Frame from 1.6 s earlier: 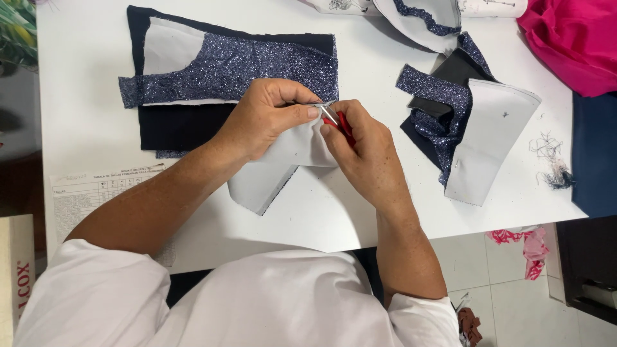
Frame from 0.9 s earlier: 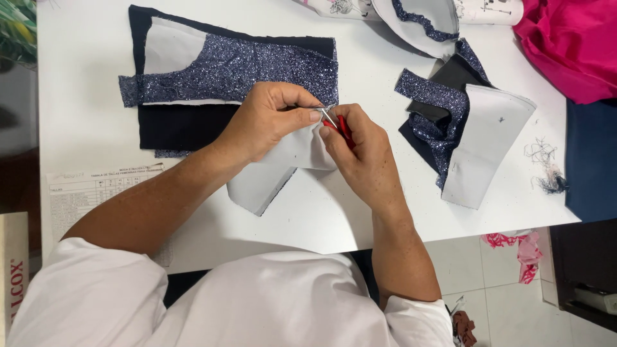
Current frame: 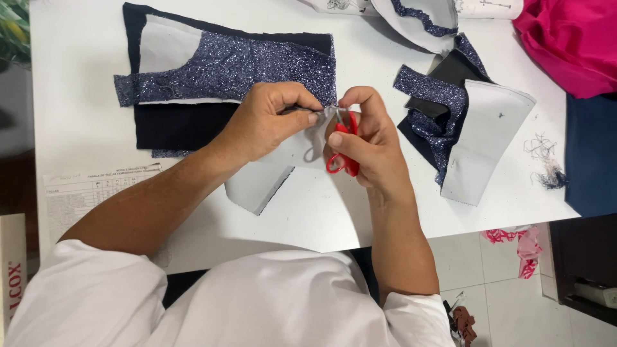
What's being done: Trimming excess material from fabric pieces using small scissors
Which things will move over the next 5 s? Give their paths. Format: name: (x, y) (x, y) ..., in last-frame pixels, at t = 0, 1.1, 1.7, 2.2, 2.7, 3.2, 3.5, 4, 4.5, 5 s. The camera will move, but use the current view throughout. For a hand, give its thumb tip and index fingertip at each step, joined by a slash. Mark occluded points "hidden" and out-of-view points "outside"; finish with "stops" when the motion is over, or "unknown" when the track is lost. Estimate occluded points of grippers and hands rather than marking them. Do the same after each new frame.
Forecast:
small red-handled scissors: (345, 140) (337, 122) (339, 121) (338, 123) (337, 125) (352, 137) (358, 130) (388, 122) (590, 154) (347, 109)
left hand: (317, 118)/(325, 114) (312, 112)/(322, 107) (312, 112)/(322, 109) (312, 113)/(321, 110) (314, 111)/(321, 106) (314, 113)/(322, 110) (314, 109)/(322, 105) (307, 102)/(315, 98) (305, 95)/(306, 92) (309, 110)/(310, 97)
right hand: (329, 137)/(343, 100) (328, 126)/(327, 118) (327, 126)/(326, 119) (326, 124)/(325, 118) (320, 127)/(326, 118) (340, 119)/(353, 103) (330, 121)/(340, 110) (360, 110)/(360, 110) (571, 150)/(604, 147) (326, 116)/(319, 104)

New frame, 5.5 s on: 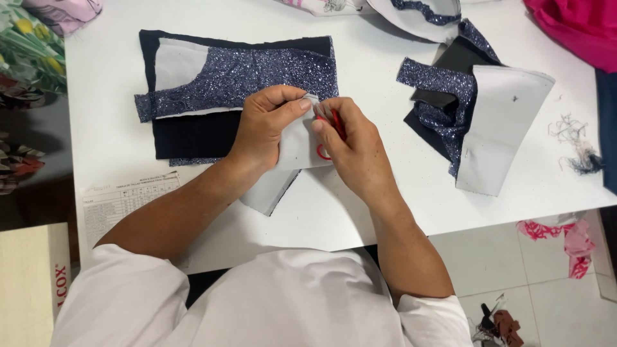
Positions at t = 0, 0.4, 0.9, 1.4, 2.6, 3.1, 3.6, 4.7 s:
small red-handled scissors: (332, 123) (334, 121) (334, 121) (332, 122) (332, 124) (334, 123) (354, 111) (332, 122)
right hand: (318, 125)/(320, 117) (318, 123)/(321, 116) (320, 124)/(322, 116) (318, 120)/(321, 114) (318, 122)/(319, 117) (322, 117)/(323, 111) (334, 114)/(339, 88) (321, 125)/(322, 115)

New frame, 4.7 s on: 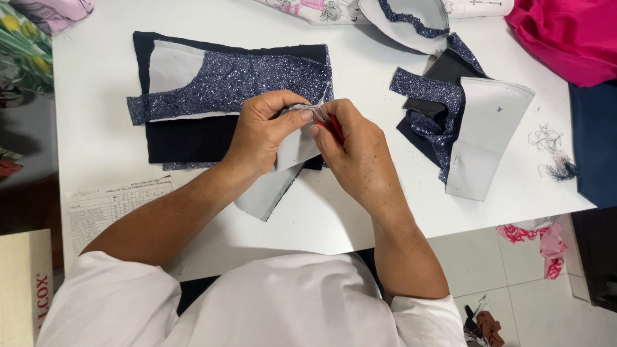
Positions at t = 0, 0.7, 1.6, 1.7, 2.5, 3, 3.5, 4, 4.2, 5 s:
small red-handled scissors: (331, 125) (330, 123) (330, 129) (331, 128) (334, 141) (340, 137) (357, 135) (342, 108) (348, 101) (332, 116)
right hand: (319, 128)/(320, 118) (320, 125)/(322, 119) (315, 128)/(317, 123) (315, 127)/(317, 123) (318, 120)/(325, 109) (325, 119)/(331, 106) (349, 110)/(361, 94) (323, 119)/(328, 82) (330, 110)/(330, 75) (318, 125)/(318, 116)

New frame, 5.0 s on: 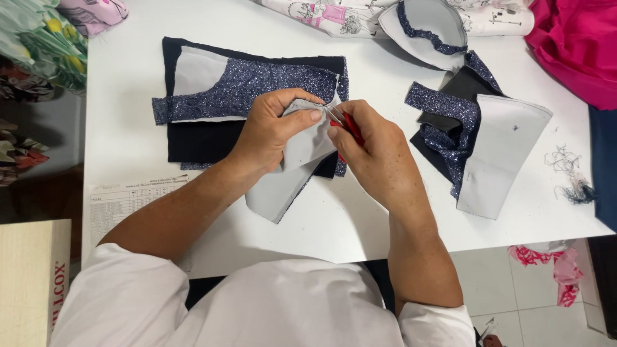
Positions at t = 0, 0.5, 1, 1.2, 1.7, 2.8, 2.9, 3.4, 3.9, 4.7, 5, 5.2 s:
small red-handled scissors: (347, 125) (345, 128) (345, 130) (344, 131) (344, 131) (354, 145) (358, 146) (366, 144) (375, 121) (373, 111) (365, 129) (353, 137)
left hand: (323, 117)/(323, 107) (324, 119)/(326, 114) (329, 121)/(327, 112) (327, 120)/(325, 112) (330, 121)/(327, 114) (328, 123)/(328, 118) (328, 123)/(328, 119) (328, 126)/(328, 122) (322, 128)/(326, 121) (325, 135)/(327, 123) (323, 124)/(322, 120) (324, 129)/(325, 117)
right hand: (334, 133)/(334, 124) (336, 131)/(334, 122) (333, 129)/(331, 125) (334, 131)/(333, 126) (329, 132)/(329, 125) (348, 128)/(348, 113) (353, 131)/(352, 116) (361, 136)/(362, 115) (353, 132)/(367, 106) (354, 117)/(360, 95) (351, 131)/(351, 117) (341, 145)/(342, 133)

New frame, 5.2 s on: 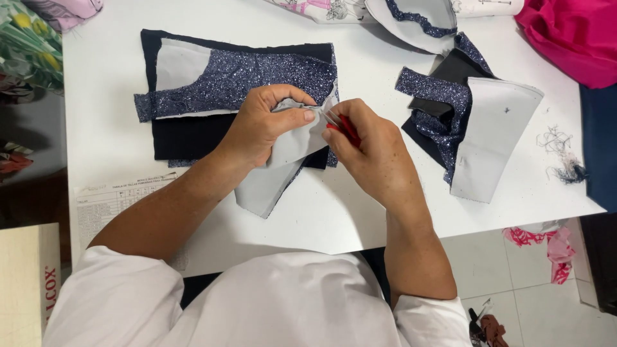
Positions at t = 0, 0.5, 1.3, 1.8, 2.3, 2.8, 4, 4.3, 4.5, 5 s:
small red-handled scissors: (344, 128) (342, 127) (338, 129) (336, 131) (344, 143) (365, 132) (377, 144) (487, 128) (601, 140) (612, 175)
right hand: (332, 136)/(333, 124) (330, 132)/(331, 119) (325, 133)/(326, 126) (322, 131)/(325, 117) (332, 124)/(337, 109) (356, 108)/(364, 93) (359, 124)/(362, 122) (482, 104)/(481, 106) outside/(616, 102) (611, 120)/(594, 133)

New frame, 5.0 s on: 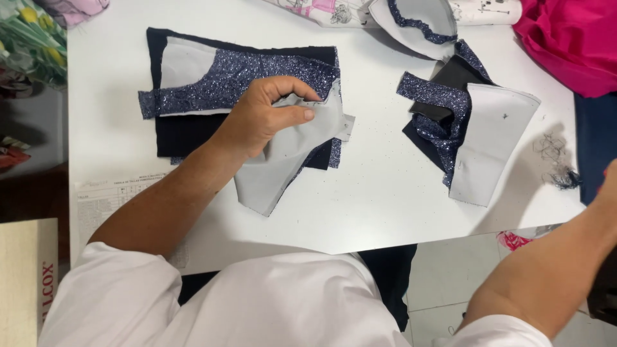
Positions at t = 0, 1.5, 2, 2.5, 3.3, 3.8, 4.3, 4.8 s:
small red-handled scissors: (608, 171) (364, 107) (367, 131) (347, 155) (333, 117) stops
right hand: (607, 116)/(590, 128) (344, 109)/(340, 107) (361, 112)/(359, 95) (346, 129)/(344, 124) (323, 122)/(326, 115) stops

